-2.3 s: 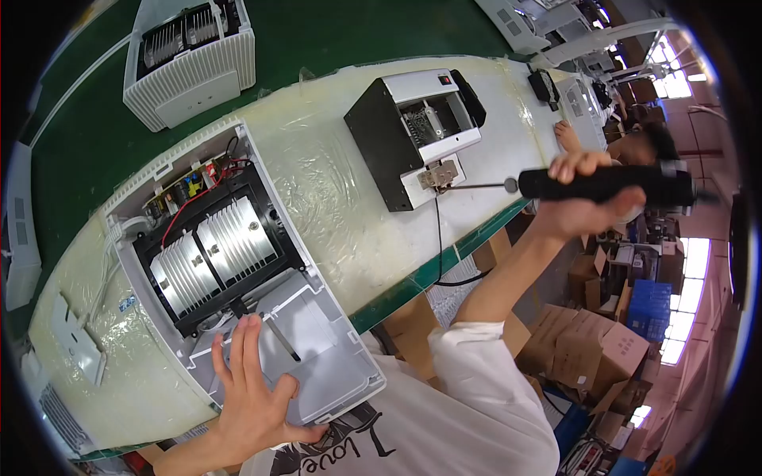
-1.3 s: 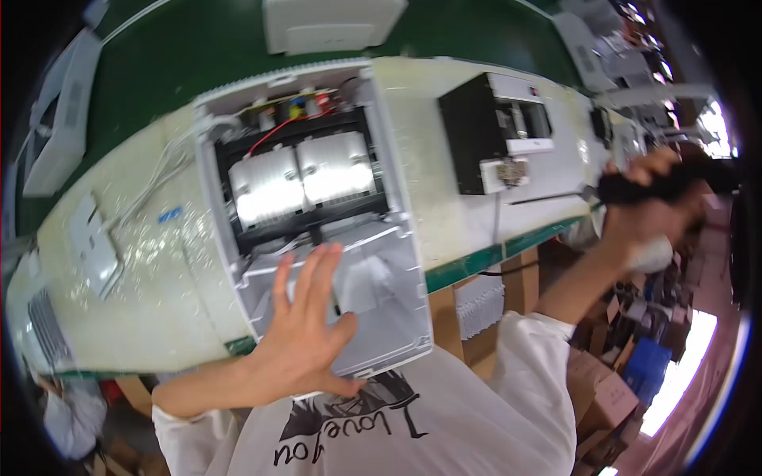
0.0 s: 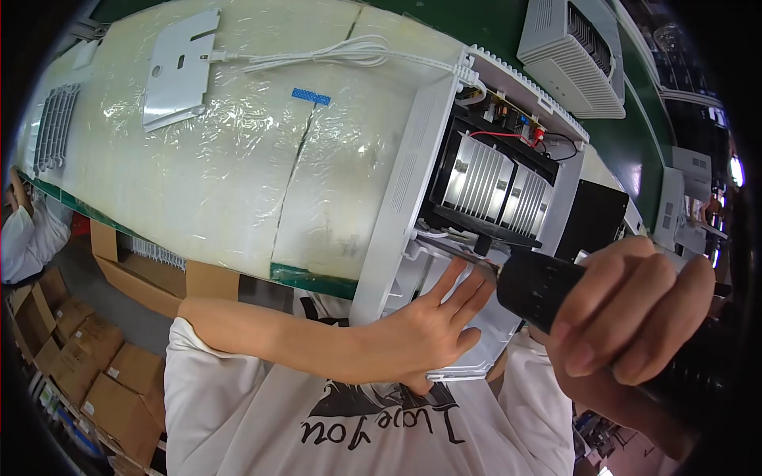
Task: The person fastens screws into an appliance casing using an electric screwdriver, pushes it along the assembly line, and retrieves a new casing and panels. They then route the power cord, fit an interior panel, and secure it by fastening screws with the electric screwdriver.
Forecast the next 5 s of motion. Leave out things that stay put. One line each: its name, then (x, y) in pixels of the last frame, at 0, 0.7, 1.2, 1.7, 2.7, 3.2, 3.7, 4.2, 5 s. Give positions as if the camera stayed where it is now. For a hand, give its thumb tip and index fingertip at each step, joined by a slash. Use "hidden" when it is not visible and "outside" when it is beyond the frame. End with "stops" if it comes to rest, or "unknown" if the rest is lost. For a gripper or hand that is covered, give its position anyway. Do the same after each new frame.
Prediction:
black electric screwdriver: (607, 327) (595, 391) outside (543, 446) (636, 390) (672, 327) (654, 360) (629, 404) (619, 380)
white appliance casing: (476, 220) (479, 216) (496, 189) (517, 183) (549, 210) (556, 203) (551, 208) (545, 211) (543, 208)
left hand: (424, 378)/(448, 331) (428, 374)/(458, 330) (424, 391)/(460, 342) (435, 395)/(468, 351) (492, 328)/(518, 280) (519, 295)/(529, 259) (525, 248)/(531, 244) (522, 248)/(530, 243) unknown
right hand: (632, 398)/(655, 336) outside/(679, 353) outside/(662, 382) (500, 433)/(533, 388) (629, 422)/(649, 377) (686, 347)/(676, 312) (678, 390)/(671, 360) (654, 446)/(654, 422) (605, 429)/(631, 380)

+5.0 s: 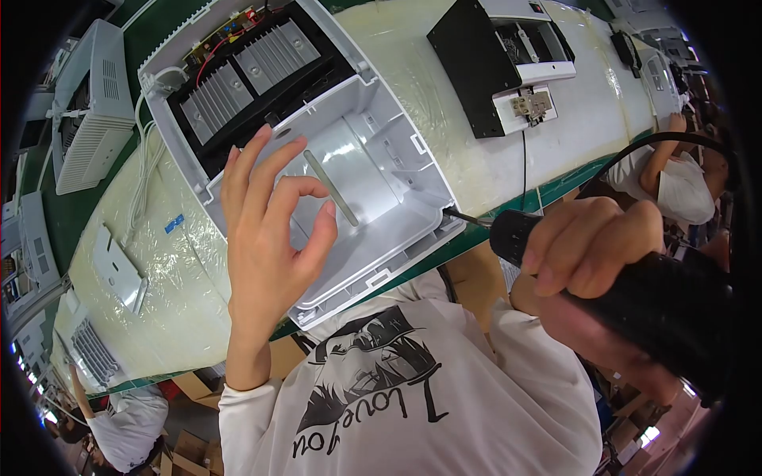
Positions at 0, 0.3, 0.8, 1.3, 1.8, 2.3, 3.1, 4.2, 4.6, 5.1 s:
black electric screwdriver: (619, 283) (595, 287) (573, 307) (707, 299) (685, 173) (644, 53) (576, 456) (322, 461) outside (715, 222)
white appliance casing: (298, 149) (298, 149) (297, 150) (300, 152) (298, 147) (302, 152) (326, 145) (313, 139) (311, 138) (306, 133)
right hand: (625, 395)/(641, 283) (591, 384)/(604, 248) (565, 429)/(551, 297) unknown

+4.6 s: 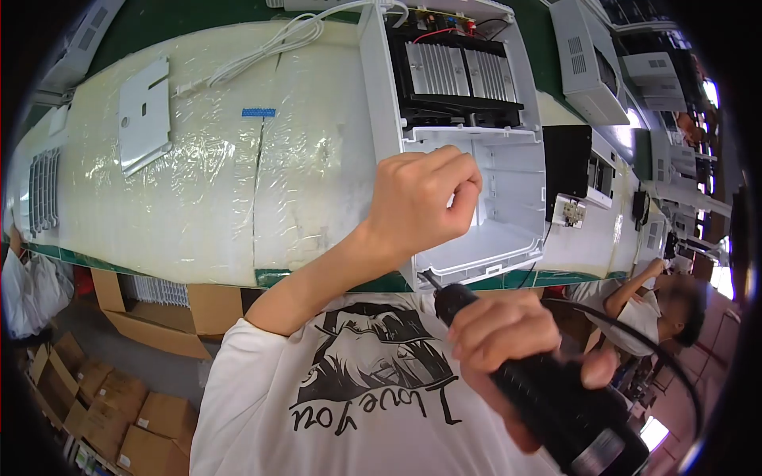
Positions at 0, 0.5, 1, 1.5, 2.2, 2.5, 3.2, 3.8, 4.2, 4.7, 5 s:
black electric screwdriver: (530, 375) (665, 319) (575, 227) (579, 232) stops
white appliance casing: (458, 143) (458, 136) (458, 136) (484, 132) outside outside (613, 38) stops
white appliance casing: (588, 62) (588, 62) (588, 62) (588, 62) (588, 62) (607, 78) (630, 98) (676, 141) (592, 184) (420, 159) (420, 134)
left hand: (455, 175)/(463, 187) (303, 64)/(292, 25) (361, 80)/(338, 59) (415, 171)/(398, 121) (563, 18)/(581, 24) outside/(579, 2) (607, 55)/(594, 73) (681, 124)/(683, 146) (507, 173)/(528, 194) (330, 196)/(367, 191) (314, 144)/(322, 106)
right hand: (521, 460)/(614, 361) (691, 331)/(690, 307) (574, 227)/(585, 233) (562, 252)/(547, 216) unknown

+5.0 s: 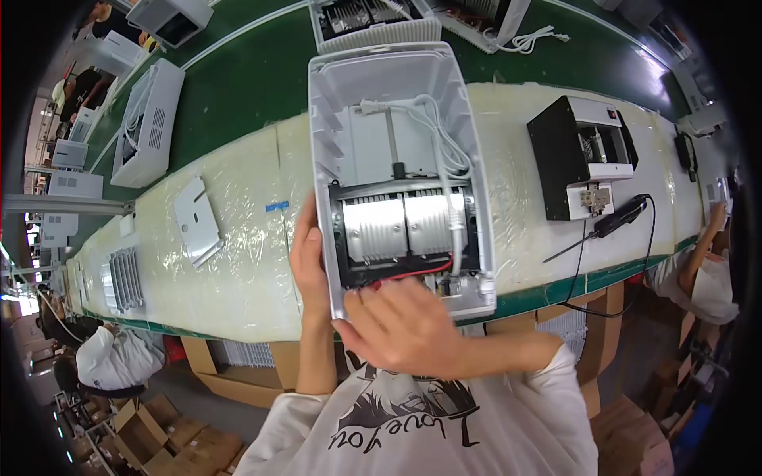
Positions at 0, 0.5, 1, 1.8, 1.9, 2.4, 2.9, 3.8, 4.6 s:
white plastic interior panel: (196, 221) (196, 221) (196, 221) (196, 221) (196, 221) (196, 221) (196, 221) (403, 119) (413, 156)
white power cord: (435, 137) (408, 110) (556, 126) (504, 304) (505, 303) (514, 309) stops
left hand: (313, 229)/(318, 195) (351, 240)/(352, 204) (477, 311)/(480, 273) (457, 297)/(459, 281) (454, 293)/(457, 283) (451, 298)/(459, 288) (377, 202)/(363, 177) (369, 157)/(325, 61) (310, 153)/(318, 139)
right hand: (349, 322)/(361, 302) (418, 147)/(410, 124) (539, 179)/(503, 89) (484, 292)/(493, 301) (484, 289)/(497, 295) (492, 292)/(501, 297) (521, 266)/(511, 264) (465, 151)/(465, 109) (470, 158)/(473, 137)

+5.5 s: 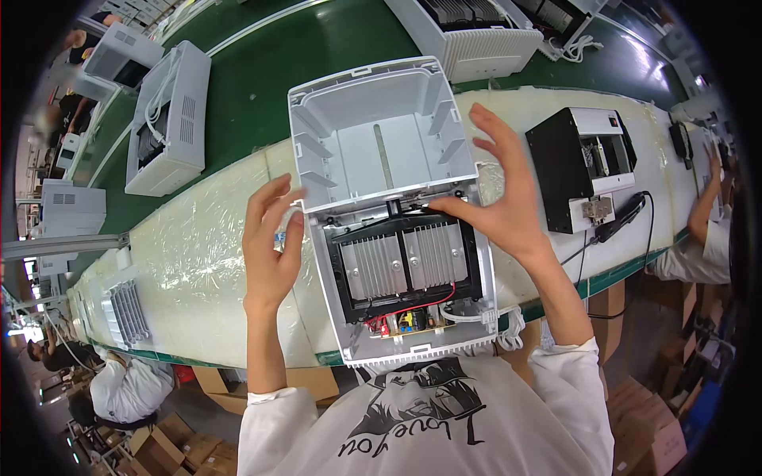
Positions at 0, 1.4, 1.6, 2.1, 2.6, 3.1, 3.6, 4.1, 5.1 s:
black electric screwdriver: (620, 218) (620, 218) (623, 212) (719, 289) (704, 281) (684, 183) (658, 435) (599, 397) (588, 391)
white appliance casing: (393, 214) (393, 214) (393, 214) (416, 213) (420, 210) (421, 209) (425, 218) (424, 222) (425, 226)
white plastic interior panel: (391, 196) (410, 192) (413, 180) stops
left hand: (296, 213)/(297, 186) (370, 193)/(380, 182) (333, 202)/(337, 173) (375, 288)/(328, 219) (375, 285)/(330, 216) (366, 268)/(334, 192) (366, 268)/(335, 194) stops
right hand: (443, 188)/(463, 131) (620, 202)/(625, 224) (624, 204)/(626, 212) unknown

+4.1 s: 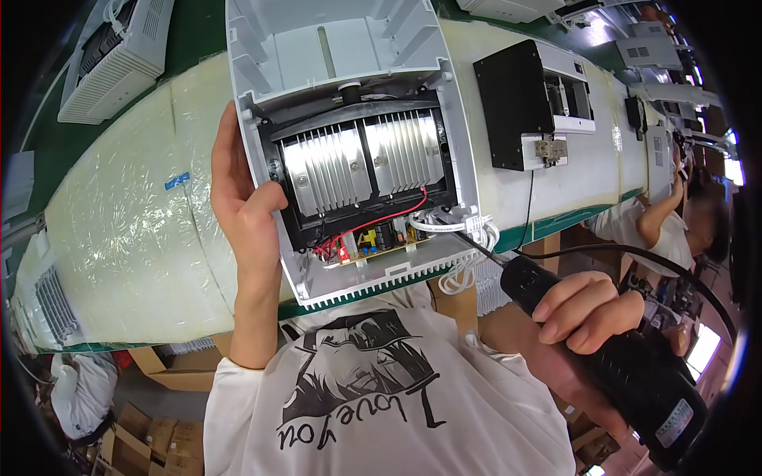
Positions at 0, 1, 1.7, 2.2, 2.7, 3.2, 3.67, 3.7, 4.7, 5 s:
black electric screwdriver: (601, 351) (584, 342) (673, 253) (673, 112) (683, 376) outside (360, 425) (356, 424) (363, 416) (369, 406)
right hand: (584, 458)/(692, 338) (584, 377)/(587, 282) (687, 318)/(688, 239) (698, 105)/(677, 77) unknown

